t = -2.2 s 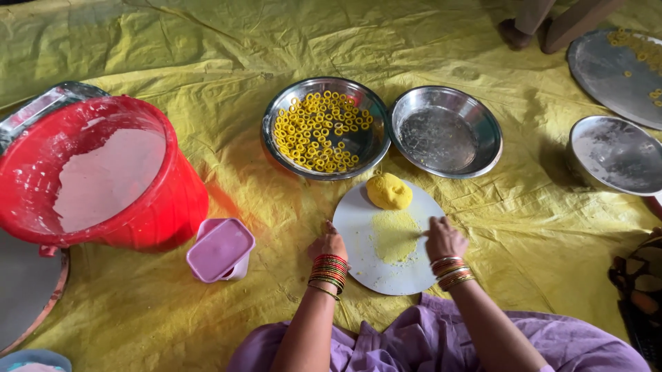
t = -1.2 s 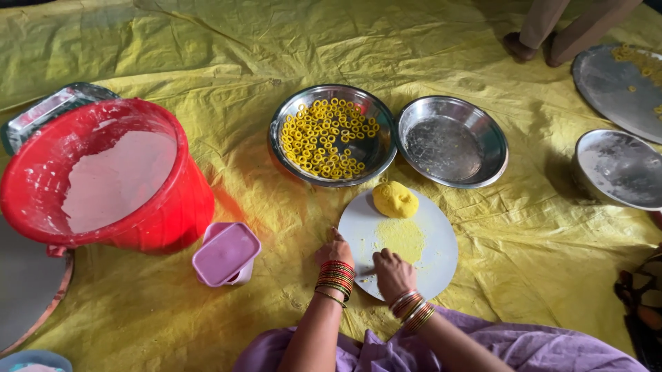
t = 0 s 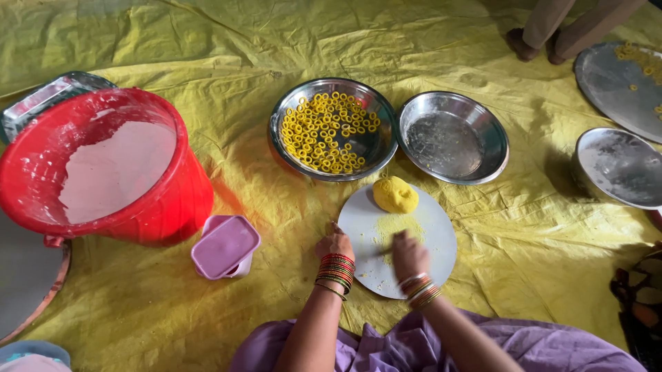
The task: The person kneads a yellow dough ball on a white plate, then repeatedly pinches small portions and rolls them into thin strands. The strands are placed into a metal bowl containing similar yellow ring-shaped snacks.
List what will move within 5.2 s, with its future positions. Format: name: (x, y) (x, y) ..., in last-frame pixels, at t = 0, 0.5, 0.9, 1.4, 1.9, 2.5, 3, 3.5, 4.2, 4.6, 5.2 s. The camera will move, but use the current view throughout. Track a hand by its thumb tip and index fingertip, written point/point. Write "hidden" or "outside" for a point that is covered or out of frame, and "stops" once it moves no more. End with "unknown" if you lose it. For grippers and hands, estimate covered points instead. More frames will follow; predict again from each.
small metal knife: (385, 252) (433, 244) (403, 258) (383, 271) (378, 277) (383, 275) (398, 264) (397, 264) (409, 242) (395, 261) (402, 262)
left hand: (339, 247)/(328, 221) (344, 248)/(329, 219) (352, 264)/(331, 221) (354, 264)/(331, 217) (342, 243)/(330, 217) (341, 241)/(331, 218) (340, 238)/(331, 218) (342, 243)/(330, 218) stops
right hand: (398, 249)/(400, 244) (448, 240)/(448, 236) (415, 252)/(419, 251) (401, 268)/(396, 260) (395, 280)/(388, 268) (402, 275)/(399, 263) (413, 262)/(415, 256) (412, 261)/(411, 254) (423, 241)/(426, 231) (412, 257)/(413, 251) (418, 262)/(417, 255)

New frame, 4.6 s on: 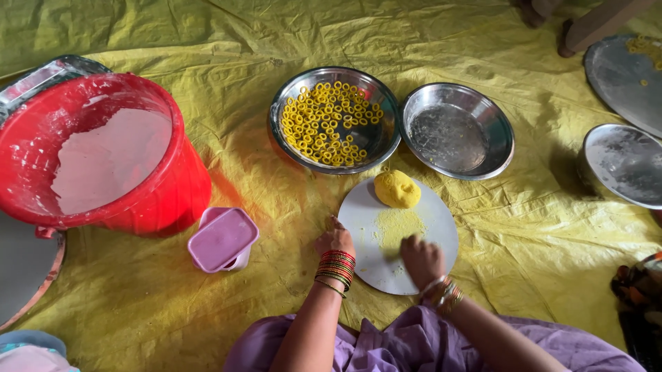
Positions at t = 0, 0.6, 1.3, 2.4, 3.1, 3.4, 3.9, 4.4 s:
small metal knife: (393, 255) (400, 256) (400, 258) (406, 251) (411, 240) (396, 265) (387, 273) (370, 256)
right hand: (410, 251)/(412, 245) (416, 257)/(416, 249) (415, 256)/(415, 248) (423, 248)/(425, 241) (426, 236)/(430, 230) (410, 262)/(410, 257) (405, 271)/(400, 265) (386, 252)/(383, 249)

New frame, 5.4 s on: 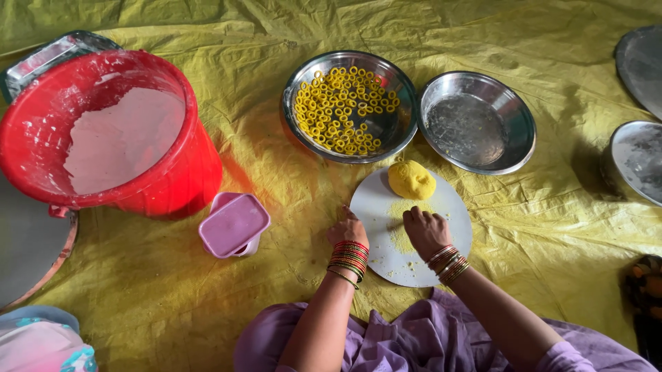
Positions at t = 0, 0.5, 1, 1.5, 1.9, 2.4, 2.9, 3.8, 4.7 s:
small metal knife: (396, 228) (409, 230) (402, 244) (401, 248) (400, 253) (413, 229) (419, 227) (421, 206) (404, 266)
right hand: (411, 222)/(410, 218) (426, 225)/(427, 218) (416, 247)/(415, 241) (416, 247)/(417, 242) (418, 248)/(419, 243) (430, 227)/(430, 221) (434, 223)/(435, 217) (438, 207)/(439, 201) (423, 262)/(415, 254)

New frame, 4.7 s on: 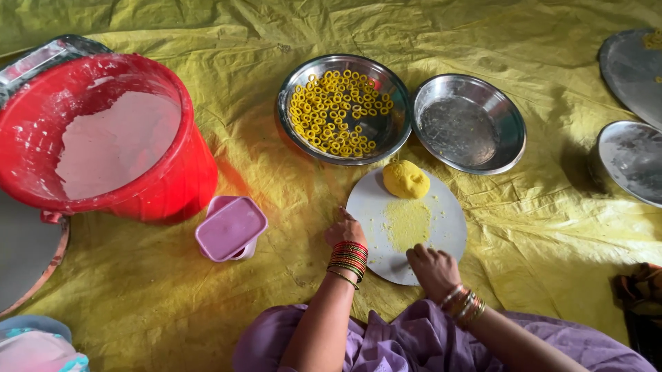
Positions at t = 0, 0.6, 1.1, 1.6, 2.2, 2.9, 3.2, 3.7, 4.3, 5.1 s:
small metal knife: (400, 265) (403, 251) (405, 247) (405, 241) (407, 241) (377, 251) (398, 230) (374, 224) (370, 218) (368, 209)
right hand: (419, 260)/(411, 252) (421, 245)/(419, 244) (419, 244)/(420, 244) (420, 237)/(416, 235) (424, 241)/(423, 237) (395, 248)/(389, 240) (414, 227)/(412, 225) (390, 220)/(390, 215) (385, 217)/(383, 209) (385, 206)/(385, 202)

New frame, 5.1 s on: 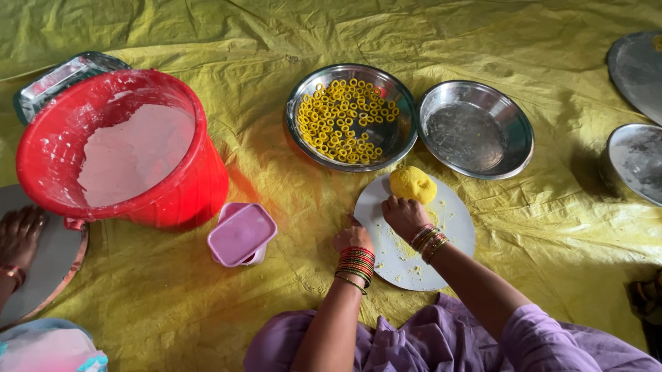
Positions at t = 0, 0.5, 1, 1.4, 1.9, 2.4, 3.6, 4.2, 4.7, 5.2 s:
small metal knife: (376, 213) (384, 226) (377, 261) hidden hidden hidden (418, 202) (411, 204) (414, 233) (417, 241)
left hand: (362, 233)/(344, 209) (361, 234)/(344, 211) (357, 230)/(346, 214) (359, 231)/(345, 211) (355, 228)/(344, 208) (362, 232)/(352, 226) (355, 229)/(343, 207) stops
right hand: (393, 210)/(394, 206) (401, 226)/(400, 218) (381, 257)/(382, 251) (381, 237)/(377, 232) (388, 199)/(390, 177) (408, 202)/(406, 157) (433, 201)/(433, 199) (427, 201)/(427, 194) (433, 230)/(429, 224) (436, 236)/(433, 231)

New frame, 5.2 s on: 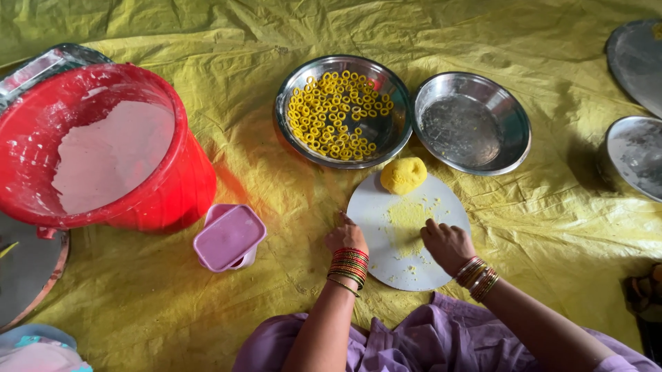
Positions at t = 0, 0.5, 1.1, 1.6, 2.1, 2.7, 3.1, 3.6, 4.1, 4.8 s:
small metal knife: (412, 241) (416, 240) (412, 222) (418, 225) (424, 235) (423, 229) (419, 234) (416, 227) (416, 212) (408, 244)
right hand: (431, 235)/(428, 231) (433, 236)/(428, 232) (428, 214)/(428, 212) (435, 222)/(431, 219) (440, 230)/(437, 226) (443, 224)/(436, 219) (438, 227)/(433, 224) (435, 227)/(431, 221) (433, 207)/(431, 201) (426, 243)/(425, 240)

